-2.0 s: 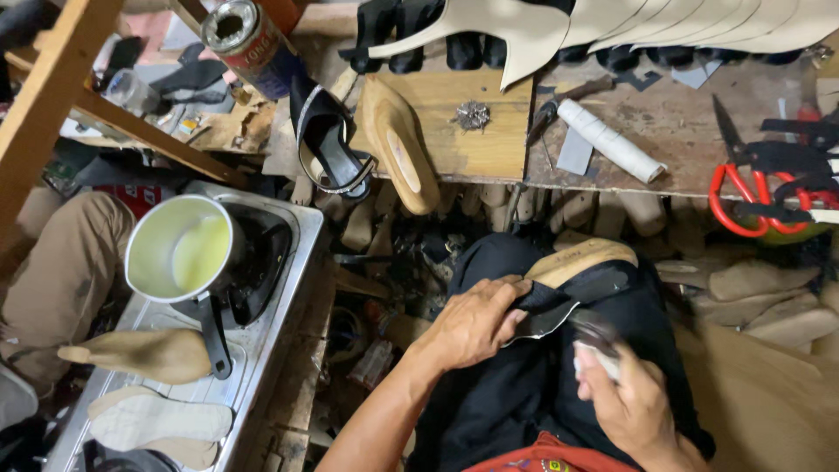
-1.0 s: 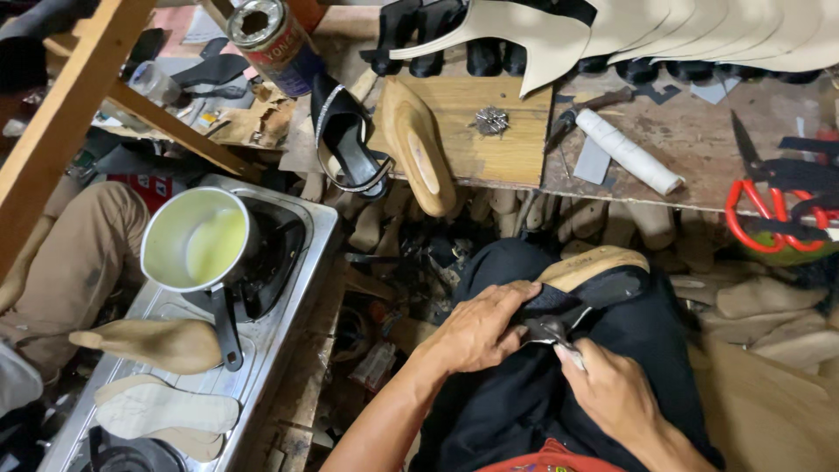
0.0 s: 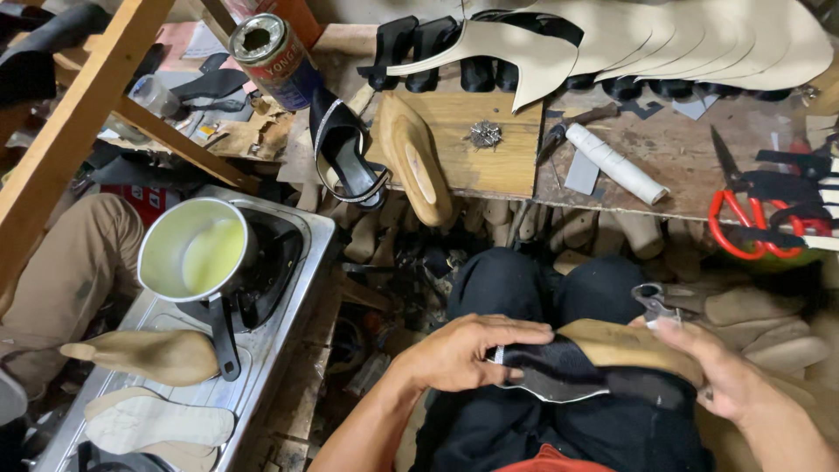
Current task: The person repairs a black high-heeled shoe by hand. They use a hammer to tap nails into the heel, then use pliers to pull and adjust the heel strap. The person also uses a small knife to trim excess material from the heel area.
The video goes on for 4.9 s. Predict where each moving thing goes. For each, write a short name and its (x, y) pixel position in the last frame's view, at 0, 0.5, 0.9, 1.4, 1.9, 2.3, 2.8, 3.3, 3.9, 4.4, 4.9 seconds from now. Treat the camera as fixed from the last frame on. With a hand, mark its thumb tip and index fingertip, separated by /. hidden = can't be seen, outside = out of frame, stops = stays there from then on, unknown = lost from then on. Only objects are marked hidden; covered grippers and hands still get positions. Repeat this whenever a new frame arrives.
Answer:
black shoe on a wooden last: (593, 363) (570, 325) (570, 326) (542, 328) (592, 367) (589, 369) (563, 355) (572, 353) (569, 355) (588, 362) (577, 366)
metal pliers with white-wrapped handles: (663, 319) (647, 452) (671, 435) (629, 363) (647, 390) (648, 376) (544, 172) (540, 134) (576, 216) (628, 342) (620, 357)
left hand: (509, 373)/(540, 328) (499, 291)/(515, 272) (490, 290)/(509, 265) (530, 299)/(545, 272) (607, 367)/(598, 302) (602, 371)/(605, 313) (571, 343)/(574, 302) (580, 350)/(584, 308) (578, 346)/(577, 303) (600, 355)/(593, 299) (582, 341)/(596, 299)
right hand: (670, 323)/(647, 322) (608, 396)/(642, 393) (622, 396)/(657, 380) (614, 374)/(608, 358) (639, 398)/(632, 390) (638, 389)/(647, 396) (566, 185)/(557, 186) (548, 134)/(550, 125) (564, 214)/(567, 218) (659, 360)/(625, 332) (650, 383)/(618, 327)

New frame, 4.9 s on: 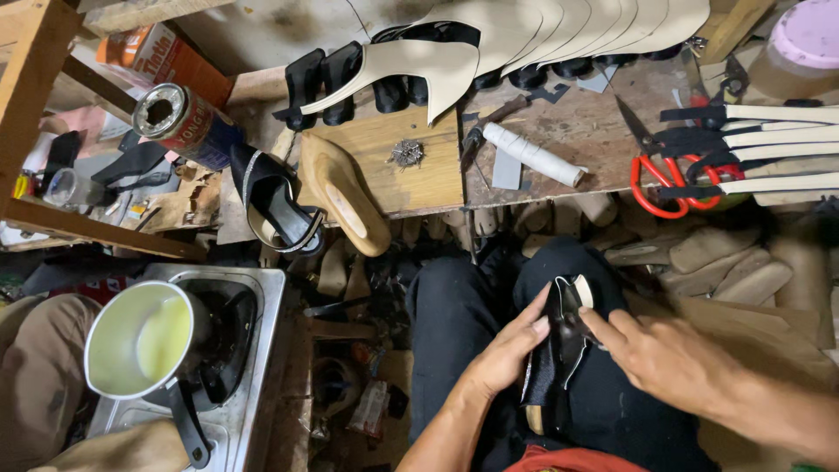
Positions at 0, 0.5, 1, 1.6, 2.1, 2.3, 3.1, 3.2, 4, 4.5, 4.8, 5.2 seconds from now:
black shoe on a wooden last: (554, 354) (572, 358) (565, 357) (572, 361) (582, 356) (585, 349) (589, 352) (584, 357) (575, 364) stops
metal pliers with white-wrapped handles: (594, 333) (612, 327) (604, 338) (614, 319) (631, 324) (628, 312) (633, 315) (627, 318) (619, 327) (619, 326) (631, 331) (623, 341)
left hand: (552, 329)/(558, 282) (573, 335)/(557, 288) (562, 323)/(556, 287) (574, 331)/(559, 287) (585, 326)/(573, 290) (592, 323)/(576, 286) (593, 320)/(584, 293) (584, 320)/(580, 296) (580, 312)/(583, 289) (579, 308)/(585, 294) (585, 318)/(581, 304) (582, 321)/(577, 300)
right hand: (627, 352)/(585, 305) (633, 343)/(609, 330) (621, 360)/(595, 314) (629, 333)/(597, 305) (632, 342)/(612, 317) (647, 328)/(625, 321) (657, 338)/(635, 321) (654, 336)/(646, 326) (640, 345)/(632, 318) (639, 348)/(634, 326) (633, 351)/(627, 334) (626, 356)/(615, 317)

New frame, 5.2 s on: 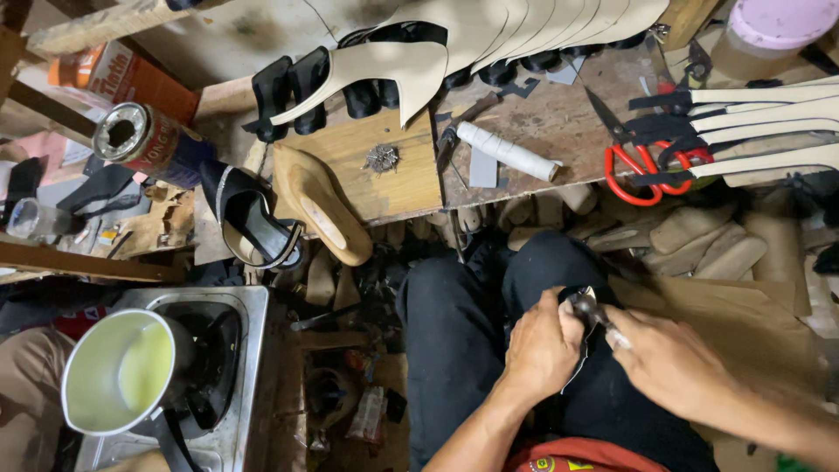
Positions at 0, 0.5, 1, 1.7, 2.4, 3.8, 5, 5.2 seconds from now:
black shoe on a wooden last: (569, 354) (568, 362) (568, 365) (562, 368) (547, 358) (539, 345) stops
metal pliers with white-wrapped handles: (610, 329) (601, 335) (605, 336) (606, 348) (589, 431) stops
hammer with white-wrapped handle: (496, 147) (496, 147) (496, 147) (496, 147) (496, 147) (585, 311) (671, 356) (604, 306)
left hand: (569, 312)/(563, 291) (567, 309)/(572, 293) (570, 302)/(572, 296) (569, 299)/(572, 314) (538, 298)/(540, 291) (494, 262)/(546, 271) (485, 261)/(550, 266) (487, 262)/(546, 266)
right hand: (614, 342)/(601, 305) (613, 357)/(605, 310) (615, 362)/(611, 318) (607, 361)/(614, 345) (586, 386)/(593, 344) (589, 337)/(587, 313) (601, 351)/(595, 334) (596, 334)/(598, 312)

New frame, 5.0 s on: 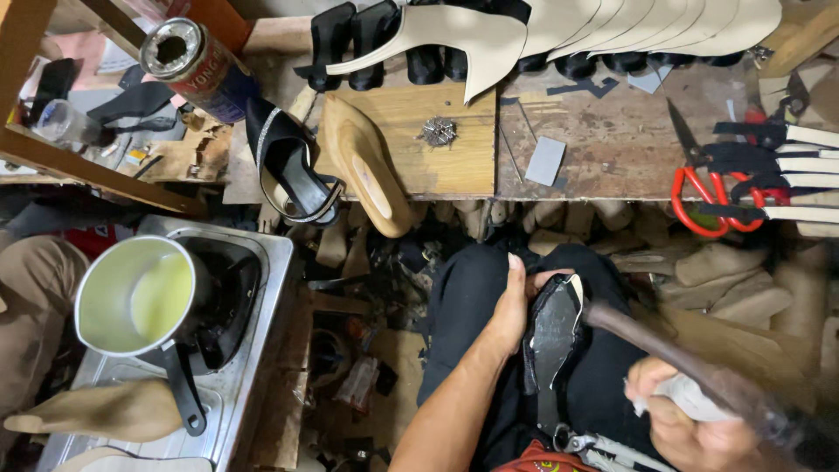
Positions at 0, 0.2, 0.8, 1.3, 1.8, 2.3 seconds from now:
metal pliers with white-wrapped handles: (607, 451) (607, 451) (607, 451) (607, 451) (585, 451) (719, 421)
hammer with white-wrapped handle: (695, 391) (628, 326) (634, 213) (614, 161) stops
left hand: (511, 256)/(574, 274) (513, 258)/(571, 273) (541, 264)/(570, 269) (546, 290)/(552, 286) (539, 291)/(545, 293) (529, 291)/(568, 302)
right hand: (619, 370)/(615, 352) (612, 351)/(618, 330) (618, 230)/(634, 198) (610, 241)/(615, 217) (594, 460)/(582, 455) (733, 459)/(647, 366)

